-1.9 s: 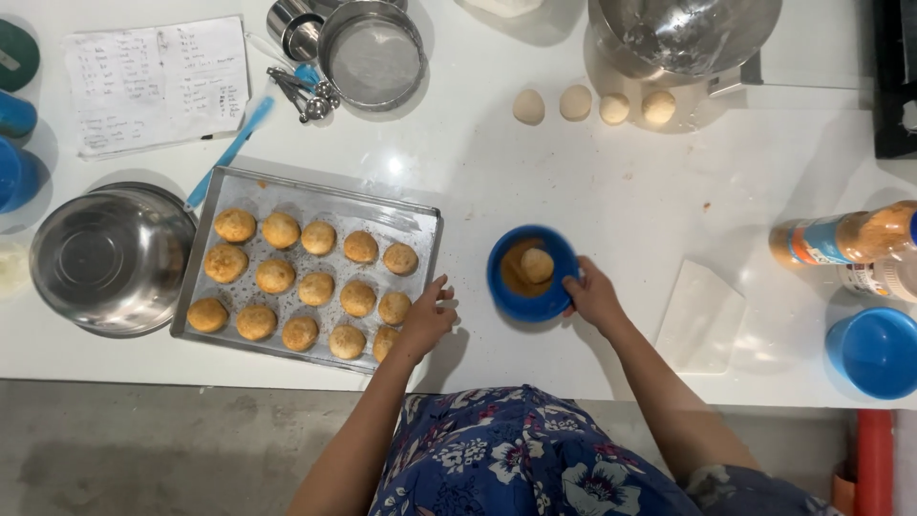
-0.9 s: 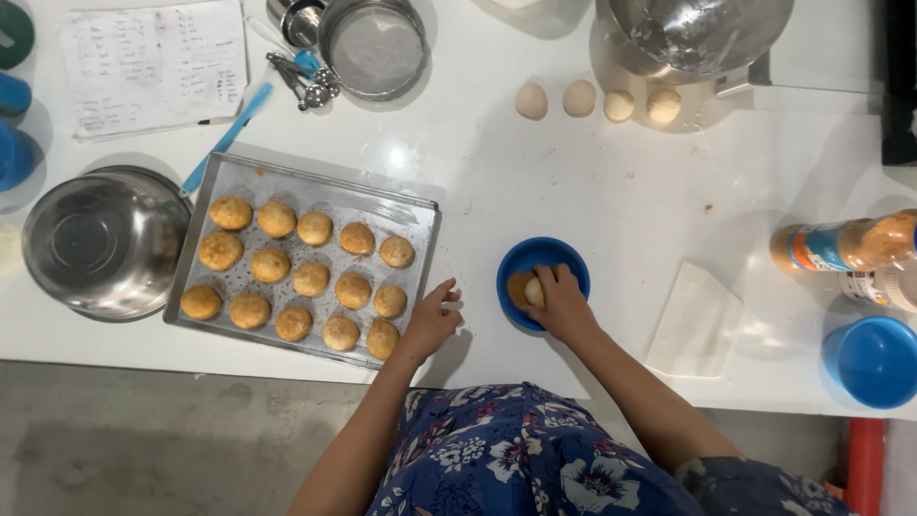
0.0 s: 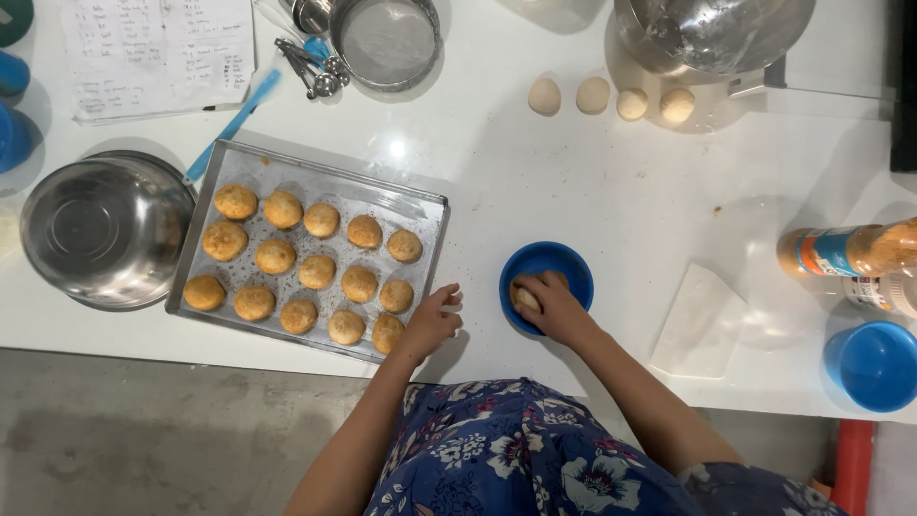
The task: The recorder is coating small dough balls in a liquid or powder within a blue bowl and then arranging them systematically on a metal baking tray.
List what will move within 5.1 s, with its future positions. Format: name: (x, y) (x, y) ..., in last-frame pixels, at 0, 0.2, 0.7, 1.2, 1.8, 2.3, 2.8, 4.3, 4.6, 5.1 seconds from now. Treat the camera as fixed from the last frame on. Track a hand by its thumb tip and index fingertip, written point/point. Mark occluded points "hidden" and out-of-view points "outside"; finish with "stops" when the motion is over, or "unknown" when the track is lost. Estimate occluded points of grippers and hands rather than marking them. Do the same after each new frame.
small dough ball: (529, 297) (531, 286) (542, 280) (544, 275) (546, 269) (534, 279) (537, 271) (397, 213) (403, 225) (403, 206)
left hand: (458, 321)/(457, 286) (456, 320)/(456, 288) (455, 319)/(456, 289) (456, 318)/(457, 290) (459, 317)/(462, 290) (465, 320)/(468, 290) (511, 287)/(515, 258) (381, 192)/(398, 200) (401, 201)/(397, 207) (390, 205)/(361, 199)
right hand: (516, 310)/(515, 283) (529, 280)/(531, 261) (533, 296)/(536, 261) (524, 278)/(518, 246) (549, 265)/(546, 257) (528, 288)/(527, 258) (553, 245)/(531, 258) (568, 249)/(554, 246) stops

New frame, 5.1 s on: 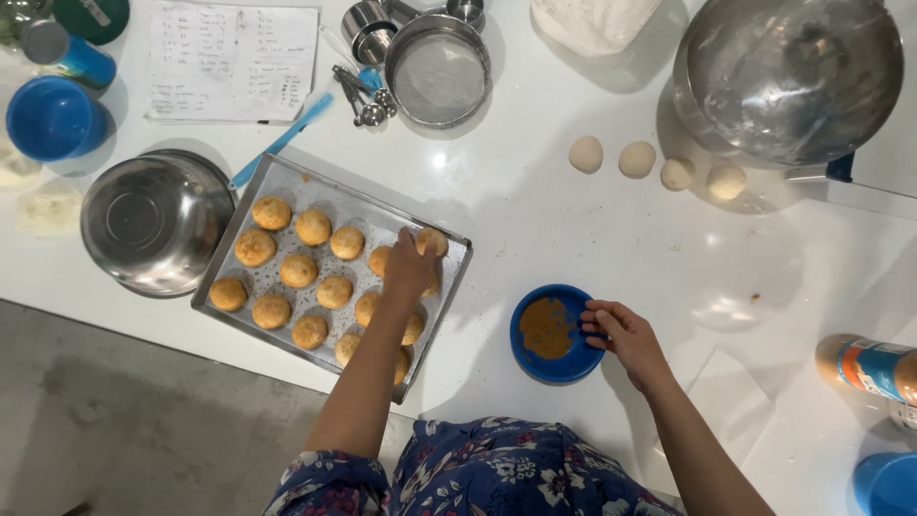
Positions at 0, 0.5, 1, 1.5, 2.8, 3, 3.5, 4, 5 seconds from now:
blue bowl of brown powder: (557, 334) (557, 334) (557, 334) (557, 334) (557, 334) (557, 334) (574, 319) (599, 303) (595, 323)
small dough ball: (586, 153) (586, 153) (586, 153) (586, 153) (579, 185) (572, 268) (566, 321) (581, 307) (592, 308)
left hand: (431, 240)/(403, 228) (435, 233)/(423, 229) (414, 237)/(409, 239) (397, 238)/(389, 232) (342, 219)/(336, 196) (390, 225)/(381, 202) (500, 315)/(500, 292) (499, 325)/(495, 302) (540, 311)/(546, 285)
right hand: (600, 312)/(587, 306) (603, 316)/(592, 309) (607, 319)/(596, 312) (606, 315)/(595, 307) (574, 196)/(588, 185) (560, 282)/(573, 267) (598, 331)/(623, 309) (615, 323)/(621, 300) (601, 330)/(606, 308)

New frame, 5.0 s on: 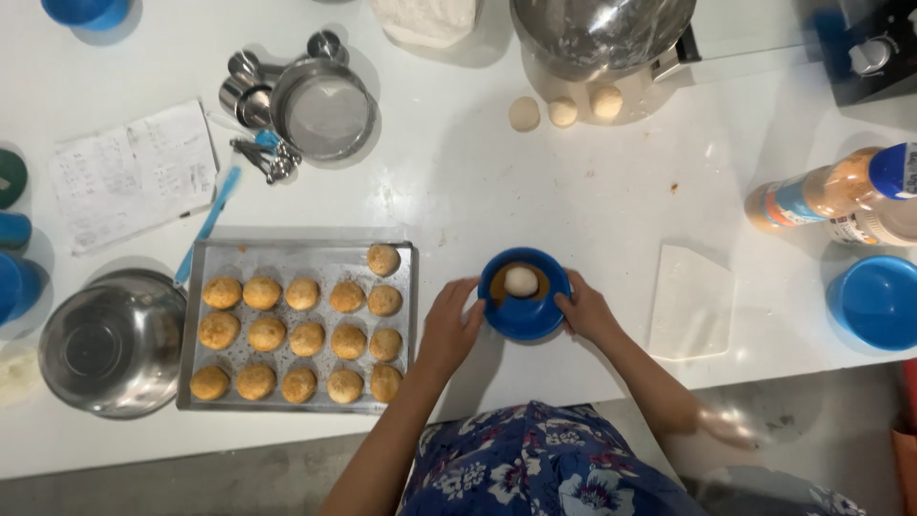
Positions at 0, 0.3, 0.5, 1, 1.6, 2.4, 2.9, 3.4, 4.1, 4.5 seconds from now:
small dough ball: (521, 281) (524, 286) (524, 289) (524, 278) (522, 276) (523, 278) (496, 282) (495, 285) (527, 294) (523, 301)
left hand: (482, 302)/(479, 276) (512, 305)/(515, 268) (515, 302)/(514, 270) (509, 297)/(492, 287) (502, 291)/(499, 278) (513, 273)/(513, 264) (487, 260)/(502, 269) (485, 261)/(501, 266) (511, 278)/(531, 282) (506, 277)/(527, 281)
right hand: (556, 298)/(556, 277) (534, 303)/(534, 269) (526, 310)/(518, 266) (548, 282)/(543, 280) (545, 290)/(543, 282) (539, 292)/(530, 272) (517, 309)/(508, 272) (522, 295)/(521, 288) (525, 331)/(521, 291) (528, 309)/(522, 280)

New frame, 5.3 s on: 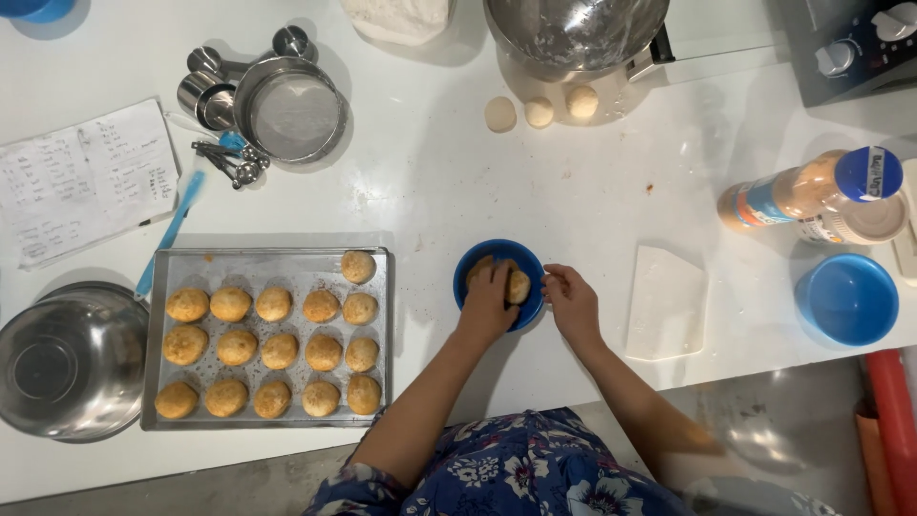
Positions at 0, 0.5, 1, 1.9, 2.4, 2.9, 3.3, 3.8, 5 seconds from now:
blue bowl of brown powder: (500, 285) (500, 285) (500, 285) (495, 296) (492, 303) (492, 303) (481, 309) stops
small dough ball: (516, 285) (510, 279) (505, 274) (502, 288) (498, 294) (494, 302) (388, 299) (297, 276) (300, 275)
small dough ball: (500, 115) (500, 115) (500, 115) (500, 115) (500, 115) (500, 115) (500, 115) (486, 133) (580, 322)
left hand: (513, 305)/(506, 262) (530, 306)/(523, 286) (490, 269)/(506, 298) (494, 284)/(482, 273) (506, 312)/(507, 287) (493, 293)/(497, 296) (393, 275)/(403, 276) (316, 274)/(304, 271) (452, 310)/(438, 284)
right hand: (549, 277)/(543, 269) (540, 291)/(531, 282) (562, 281)/(552, 273) (530, 307)/(537, 269) (528, 314)/(532, 282) (527, 313)/(534, 282) (524, 208)/(523, 194) (474, 154)/(474, 120) (565, 328)/(574, 308)

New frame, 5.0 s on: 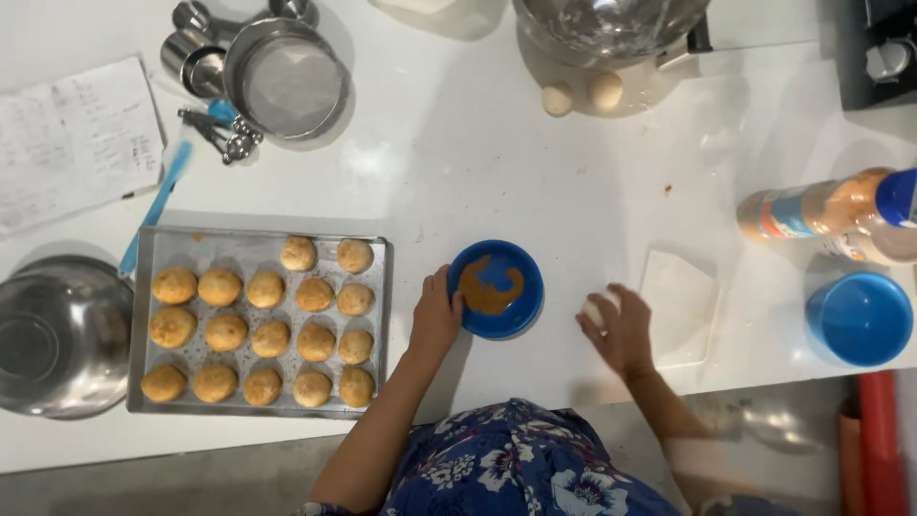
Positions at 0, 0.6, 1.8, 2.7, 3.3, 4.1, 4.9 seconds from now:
blue bowl of brown powder: (494, 290) (457, 271) (441, 244) (420, 233) (415, 230) (438, 234) (455, 262)
small dough ball: (593, 312) (598, 280) hidden (475, 278) (510, 257) (555, 231) (533, 233)
left hand: (461, 295)/(447, 267) (423, 280)/(413, 260) (411, 268)/(401, 251) (387, 263)/(381, 247) (383, 259)/(373, 239) (407, 262)/(397, 243) (423, 283)/(411, 264)
right hand: (577, 318)/(589, 297) (575, 273)/(593, 266) (485, 356)/(487, 327) (459, 274)/(483, 252) (410, 326)/(406, 301) (529, 224)/(549, 211) (525, 221)/(518, 222)

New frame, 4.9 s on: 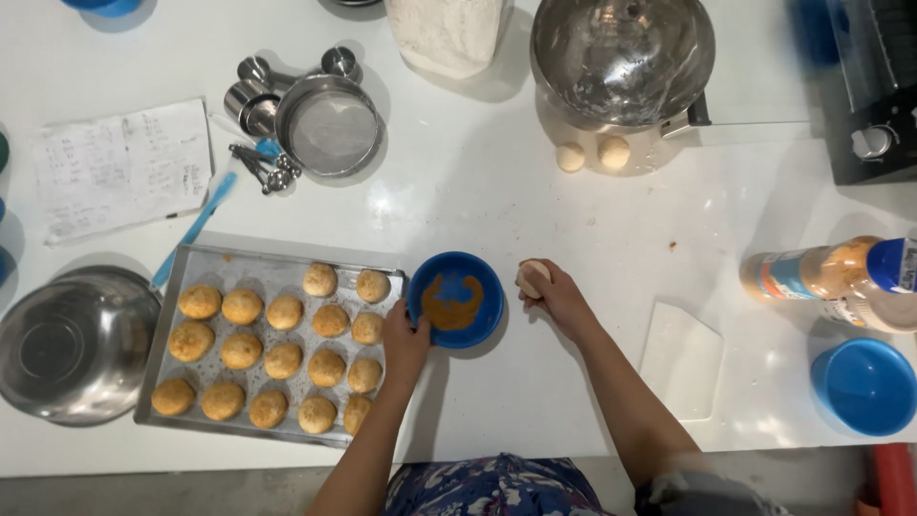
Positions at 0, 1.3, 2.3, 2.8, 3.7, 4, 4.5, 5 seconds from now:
blue bowl of brown powder: (456, 300) (489, 317) (494, 314) (495, 307) (504, 310) (507, 307) (502, 300) (518, 313)
small dough ball: (532, 278) (474, 328) (472, 326) (479, 309) (489, 314) (484, 321) (499, 312) (499, 312)
left hand: (424, 316)/(415, 297) (454, 327)/(448, 303) (454, 323)/(450, 298) (460, 317)/(459, 298) (470, 324)/(469, 303) (470, 320)/(471, 301) (466, 314)/(464, 293) (478, 320)/(478, 300)
right hand: (525, 266)/(519, 267) (503, 324)/(498, 311) (484, 342)/(465, 315) (487, 287)/(480, 315) (493, 306)/(494, 291) (494, 328)/(488, 300) (488, 324)/(470, 304) (495, 330)/(495, 321)

